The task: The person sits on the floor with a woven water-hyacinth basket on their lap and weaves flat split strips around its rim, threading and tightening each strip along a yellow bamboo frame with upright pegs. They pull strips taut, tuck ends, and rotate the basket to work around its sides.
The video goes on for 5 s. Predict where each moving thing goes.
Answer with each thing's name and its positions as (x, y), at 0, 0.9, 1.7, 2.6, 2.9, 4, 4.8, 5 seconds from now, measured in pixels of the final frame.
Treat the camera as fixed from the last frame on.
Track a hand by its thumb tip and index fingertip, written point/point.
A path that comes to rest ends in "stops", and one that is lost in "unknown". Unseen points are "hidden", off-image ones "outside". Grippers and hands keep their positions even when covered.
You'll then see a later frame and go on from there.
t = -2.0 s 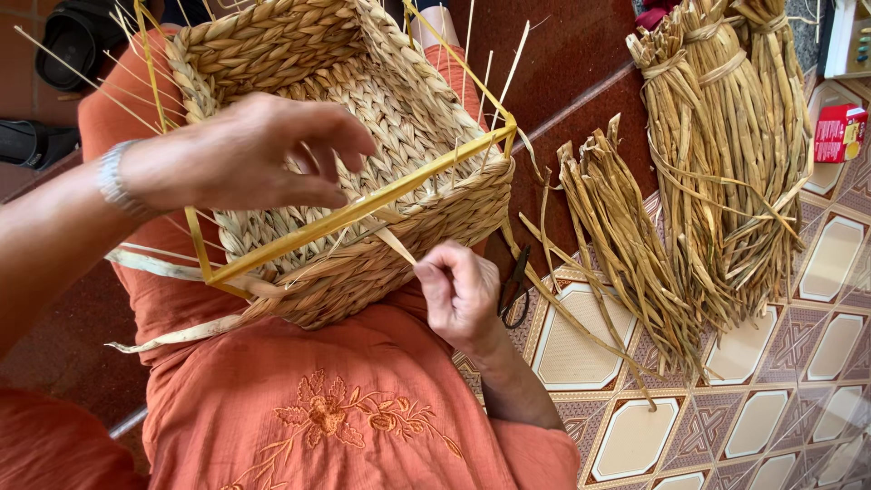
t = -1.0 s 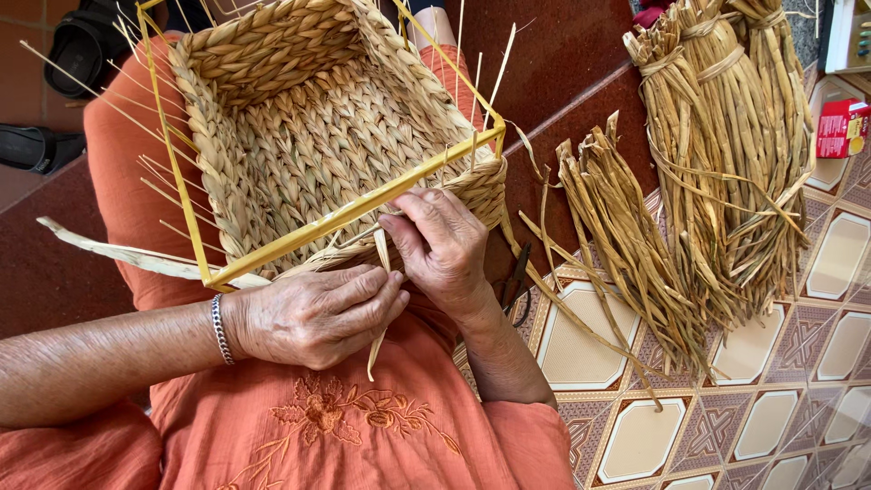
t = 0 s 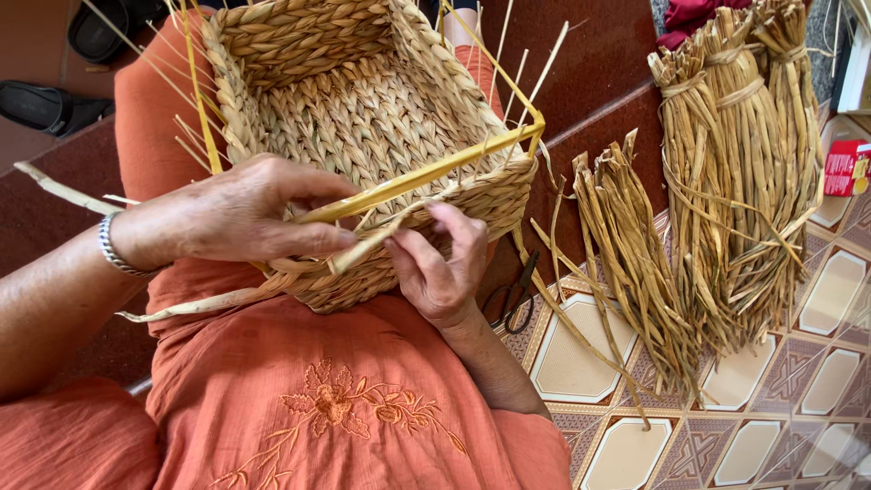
woven water-hyacinth basket with yellow frame: (365, 147) (336, 131) (354, 135) (390, 182) (395, 178) (385, 182) (384, 172) (385, 174)
left hand: (344, 252)/(368, 214) (314, 206)/(324, 199) (334, 217)/(351, 198) (414, 244)/(439, 225) (394, 185)/(413, 168) (407, 233)/(420, 225) (402, 235)/(424, 216) (382, 195)/(410, 176)
right hand: (382, 242)/(397, 228) (364, 230)/(362, 214) (378, 241)/(371, 226) (417, 245)/(417, 223) (404, 259)/(427, 224) (416, 263)/(415, 251) (410, 250)/(426, 248) (408, 277)/(420, 280)

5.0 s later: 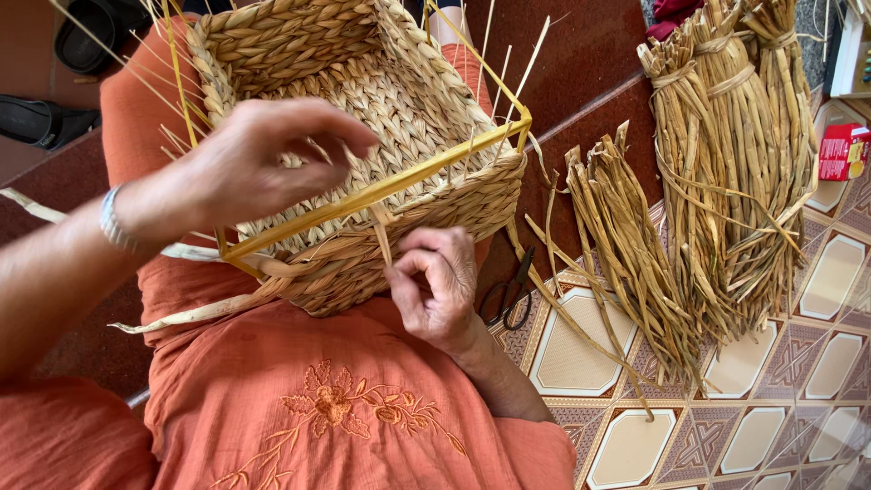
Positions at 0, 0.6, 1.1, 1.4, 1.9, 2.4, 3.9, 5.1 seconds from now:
left hand: (349, 167)/(379, 143) (349, 313)/(385, 285) (367, 288)/(379, 272) (353, 212)/(339, 204) (366, 211)/(397, 188) (347, 205)/(356, 188) (352, 213)/(373, 199) (352, 308)/(370, 283)
right hand: (386, 262)/(400, 266) (410, 243)/(413, 235) (388, 237)/(390, 216) (389, 237)/(383, 225) (362, 239)/(376, 196) (371, 248)/(366, 237) (359, 256)/(377, 254) (373, 240)/(369, 226)

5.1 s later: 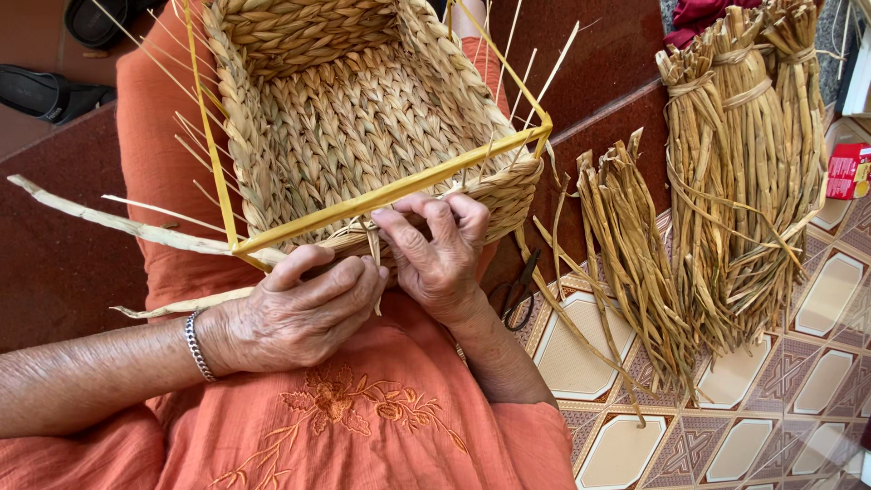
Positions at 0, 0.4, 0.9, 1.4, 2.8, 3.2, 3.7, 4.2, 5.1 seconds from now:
woven water-hyacinth basket with yellow frame: (367, 133) (369, 131) (373, 146) (372, 145) (359, 161) (356, 164) (349, 161) (349, 156) (345, 134)
left hand: (353, 308)/(377, 279) (351, 323)/(382, 294) (367, 205)/(355, 192) (364, 202)/(399, 178) (370, 231)/(381, 226) (365, 242)/(377, 236) (321, 225)/(367, 186) (332, 254)/(338, 227) (292, 135)/(291, 124)
right hand: (382, 228)/(380, 210) (376, 233)/(378, 216) (387, 239)/(388, 232) (357, 249)/(377, 203) (370, 266)/(363, 254) (356, 267)/(379, 257) (355, 283)/(367, 279) (346, 290)/(349, 287) (404, 217)/(478, 153)

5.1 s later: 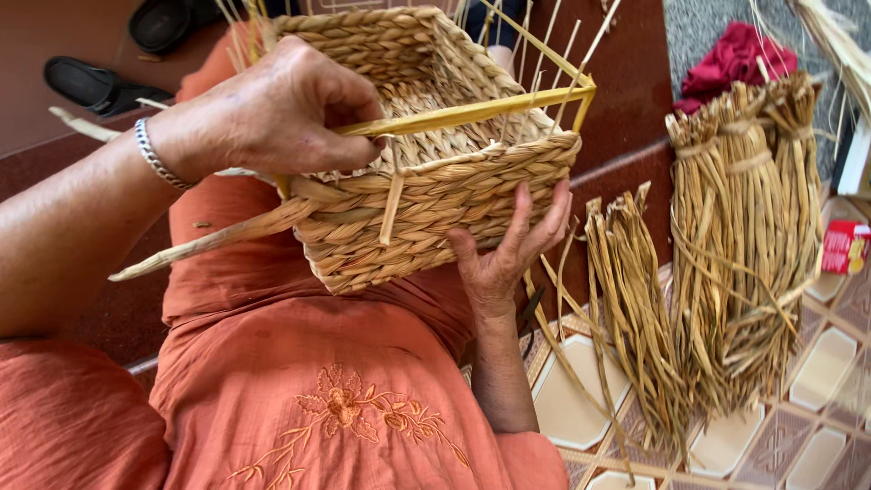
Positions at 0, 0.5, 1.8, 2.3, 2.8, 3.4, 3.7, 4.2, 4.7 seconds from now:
woven water-hyacinth basket with yellow frame: (415, 152) (410, 95) (348, 138) hidden hidden (372, 77) (372, 77) (355, 31) (330, 19)
tapered dried water-hyacinth strip: hidden hidden hidden (511, 261) (541, 229) (411, 198) (265, 111) outside (162, 90)
thin dried water-hyacinth strip: hidden hidden (530, 213) (522, 233) (559, 205) (461, 193) (547, 216) (529, 211) (529, 211)
left hand: (372, 147)/(371, 138) (228, 88)/(219, 57) (196, 183)/(174, 157) unknown
right hand: (451, 235)/(526, 185) (446, 167)/(528, 110) (484, 216)/(494, 206) (517, 252)/(531, 245) (536, 230)/(533, 234) (467, 232)/(460, 229) (551, 240)/(575, 223) (349, 98)/(348, 84) (317, 39)/(307, 11)

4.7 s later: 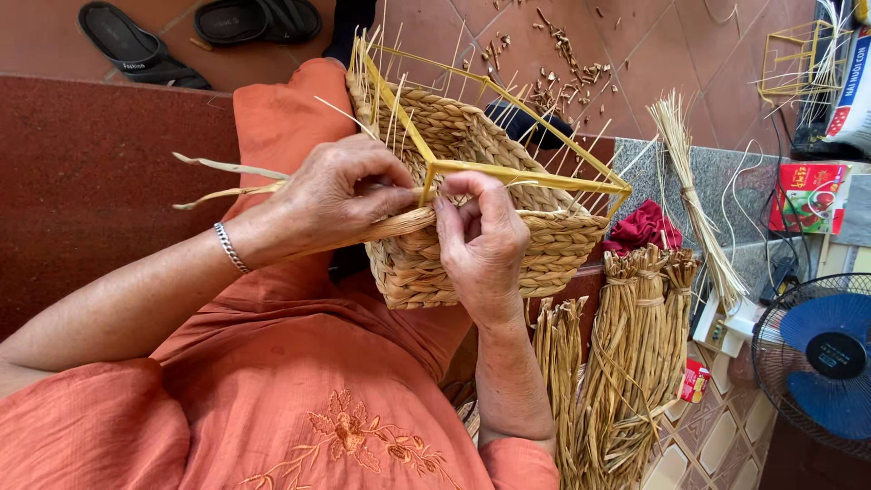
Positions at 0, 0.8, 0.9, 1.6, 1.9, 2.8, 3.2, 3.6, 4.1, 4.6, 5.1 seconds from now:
woven water-hyacinth basket with yellow frame: (470, 197) (468, 196) (467, 199) (482, 165) (442, 123) (360, 138) (389, 146) (418, 158) (407, 157) (387, 156) (388, 157)
tapered dried water-hyacinth strip: (252, 191) (269, 154) (255, 155) (348, 132) (434, 151) (414, 254) (442, 255) (501, 239) (438, 266) (429, 262) (468, 247)
left hand: (407, 196)/(405, 187) (380, 253)/(388, 215) (375, 232)/(370, 207) (313, 137)/(312, 122) (328, 27)/outside unknown
right hand: (440, 200)/(450, 181) (427, 203)/(433, 193) (424, 203)/(429, 194) (506, 144)/(535, 152) (621, 163)/(656, 175) (504, 215)/(510, 205) (516, 214)/(520, 209) (519, 210)/(526, 204) (496, 228)/(506, 216) (508, 202)/(572, 204) (510, 195)/(526, 194)

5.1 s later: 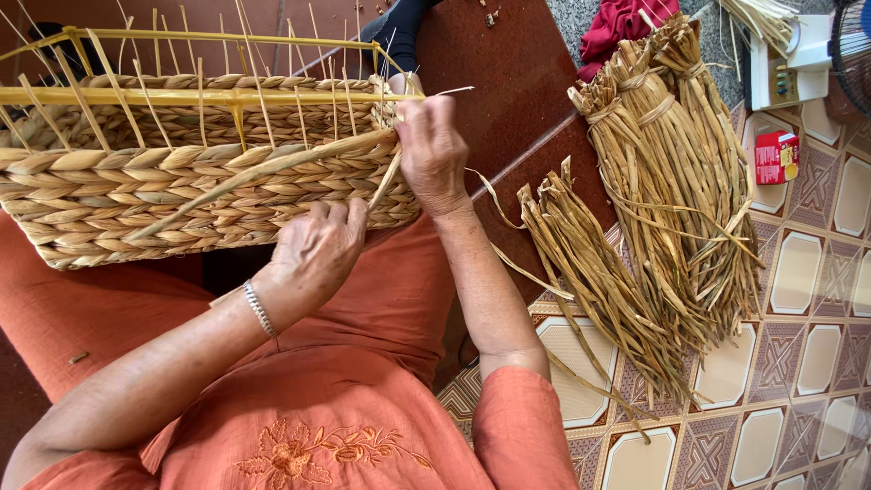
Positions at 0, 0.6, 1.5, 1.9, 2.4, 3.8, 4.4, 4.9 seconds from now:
woven water-hyacinth basket with yellow frame: (211, 163) (211, 160) (209, 149) (212, 149) (209, 158) (256, 175) (200, 142) (201, 142)
tapered dried water-hyacinth strip: (378, 193) (278, 63) (326, 238) (332, 220) (326, 228) hidden (322, 229) (322, 232)
left hand: (346, 223)/(352, 195) (362, 160)/(380, 146) (368, 138)/(400, 101) (337, 118)/(345, 102) (242, 189)/(241, 170) (375, 161)/(373, 161) (284, 123)/(291, 119) (263, 131)/(247, 130)
right hand: (392, 101)/(400, 87) (394, 131)/(392, 123) (374, 107)/(381, 108) (388, 104)/(391, 103) (389, 111)/(393, 112) (342, 125)/(341, 125) (360, 121)/(362, 116) (359, 113)/(364, 109)

